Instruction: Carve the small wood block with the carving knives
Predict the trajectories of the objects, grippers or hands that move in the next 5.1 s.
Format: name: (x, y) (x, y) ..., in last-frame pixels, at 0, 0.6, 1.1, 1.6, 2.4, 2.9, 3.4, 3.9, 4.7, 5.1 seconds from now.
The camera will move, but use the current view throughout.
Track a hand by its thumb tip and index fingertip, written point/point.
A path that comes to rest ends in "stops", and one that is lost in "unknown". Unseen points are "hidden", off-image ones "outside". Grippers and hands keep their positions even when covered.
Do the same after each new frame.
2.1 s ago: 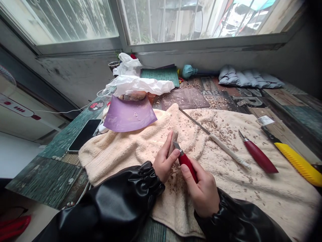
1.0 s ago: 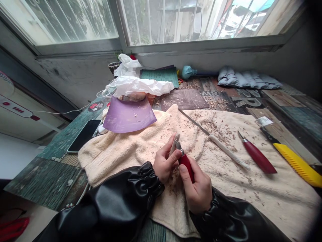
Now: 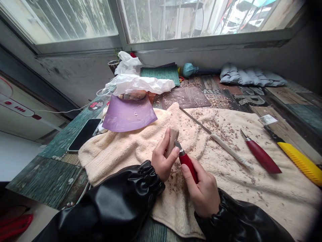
small wood block: (173, 141) (173, 141) (174, 143) (170, 153) (171, 154) (171, 154) (171, 152) (173, 152) (171, 149) (169, 144)
red-handled carving knife with metal collar: (186, 162) (187, 160) (193, 150) (198, 141) (195, 146) (199, 153) (193, 150) (188, 155) (185, 162) (185, 164)
left hand: (178, 148)/(168, 129) (179, 146)/(171, 130) (178, 148)/(171, 131) (168, 138)/(186, 151) (173, 146)/(181, 147) (173, 145)/(180, 148) (175, 146)/(176, 141) (181, 151)/(179, 149) (178, 150)/(178, 145) (178, 153)/(177, 141)

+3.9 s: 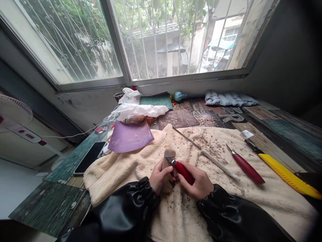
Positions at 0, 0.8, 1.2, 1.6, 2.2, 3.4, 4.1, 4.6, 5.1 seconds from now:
small wood block: (168, 168) (166, 165) (165, 161) (165, 161) (166, 161) (166, 162) (167, 164) (166, 167) (163, 161)
red-handled carving knife with metal collar: (182, 170) (179, 177) (179, 179) (177, 179) (176, 178) (176, 178) (177, 179) (178, 176) (175, 179)
left hand: (174, 166)/(173, 165) (171, 165)/(172, 162) (172, 168)/(172, 158) (168, 164)/(171, 157) (170, 164)/(172, 157) (171, 166)/(171, 156) (173, 166)/(174, 164) (173, 171)/(171, 154) (164, 160)/(169, 159)
right hand: (182, 175)/(178, 162) (180, 185)/(177, 165) (179, 186)/(177, 168) (178, 186)/(174, 168) (176, 185)/(173, 165) (176, 187)/(175, 166) (177, 186)/(177, 166) (179, 181)/(176, 163) (176, 186)/(172, 166)

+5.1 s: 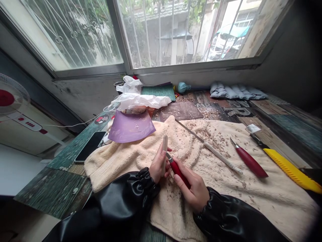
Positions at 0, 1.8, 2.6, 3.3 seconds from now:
small wood block: (165, 152) (171, 153) (165, 152) (165, 152)
left hand: (166, 151)/(171, 150) (175, 158)/(175, 148) (174, 160)/(171, 154) (175, 163)/(171, 153)

